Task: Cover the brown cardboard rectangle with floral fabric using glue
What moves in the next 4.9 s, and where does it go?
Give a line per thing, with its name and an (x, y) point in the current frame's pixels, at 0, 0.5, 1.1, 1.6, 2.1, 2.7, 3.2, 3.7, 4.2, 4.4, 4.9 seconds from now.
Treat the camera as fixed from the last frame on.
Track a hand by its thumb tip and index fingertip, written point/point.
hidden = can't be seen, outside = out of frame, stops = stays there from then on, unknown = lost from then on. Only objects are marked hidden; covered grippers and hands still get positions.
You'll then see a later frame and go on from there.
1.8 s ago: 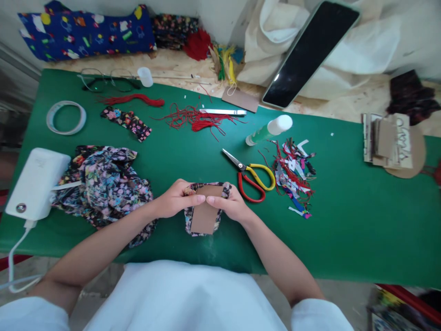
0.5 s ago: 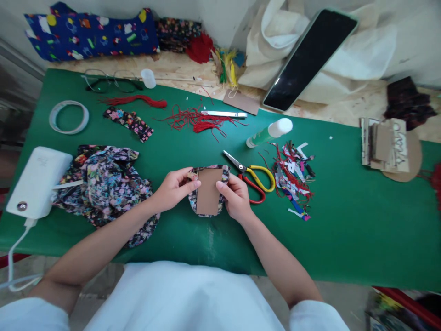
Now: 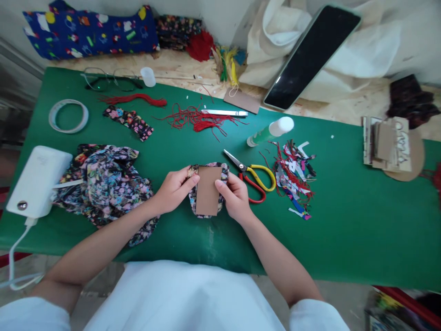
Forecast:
cardboard rectangle with floral fabric: (208, 189) (209, 188) (208, 192) (210, 187) (210, 186) (209, 200) (209, 180) (205, 197) (204, 202) (203, 205) (202, 210)
left hand: (201, 176)/(200, 181) (208, 188)/(204, 190) (207, 191)/(206, 190) (210, 190)/(200, 183) (206, 186)/(194, 172) (201, 180)/(199, 180) (208, 193)/(205, 185) (207, 196)/(194, 202) (206, 192)/(187, 203) (207, 195)/(182, 202) (209, 199)/(183, 204)
right hand: (215, 181)/(207, 172) (217, 181)/(208, 179) (209, 193)/(209, 202) (210, 188)/(209, 199) (205, 193)/(205, 199) (221, 187)/(212, 178) (216, 183)/(216, 188) (204, 198)/(208, 201) (202, 201)/(214, 209) (200, 199)/(206, 204) (205, 190)/(212, 200)

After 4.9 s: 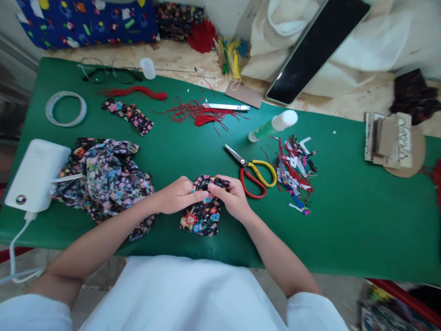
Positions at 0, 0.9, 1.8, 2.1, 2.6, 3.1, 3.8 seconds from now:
cardboard rectangle with floral fabric: (203, 204) (201, 203) (201, 206) (198, 205) (201, 204) (207, 195) (205, 197)
left hand: (210, 193)/(185, 199) (207, 184)/(198, 195) (206, 181)/(193, 193) (208, 185)/(190, 193) (206, 179)/(190, 190) (208, 182)/(193, 193) (208, 184)/(189, 194)

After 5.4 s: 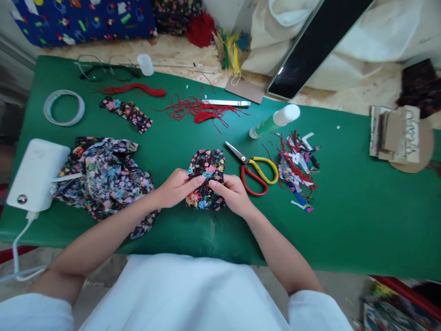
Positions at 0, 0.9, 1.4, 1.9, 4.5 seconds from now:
cardboard rectangle with floral fabric: (206, 179) (208, 172) (207, 170) (207, 169) (206, 160)
left hand: (208, 179)/(195, 190) (209, 188)/(195, 194) (209, 184)/(199, 194) (208, 190)/(206, 194) (208, 173)/(190, 189)
right hand: (209, 182)/(211, 192) (212, 179)/(212, 191) (214, 179)/(216, 194) (211, 180)/(218, 194) (168, 327)/(158, 312)

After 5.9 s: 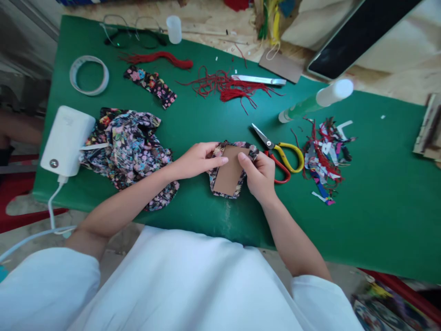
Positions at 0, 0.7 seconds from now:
right hand: (239, 154)/(233, 154) (241, 151)/(245, 164)

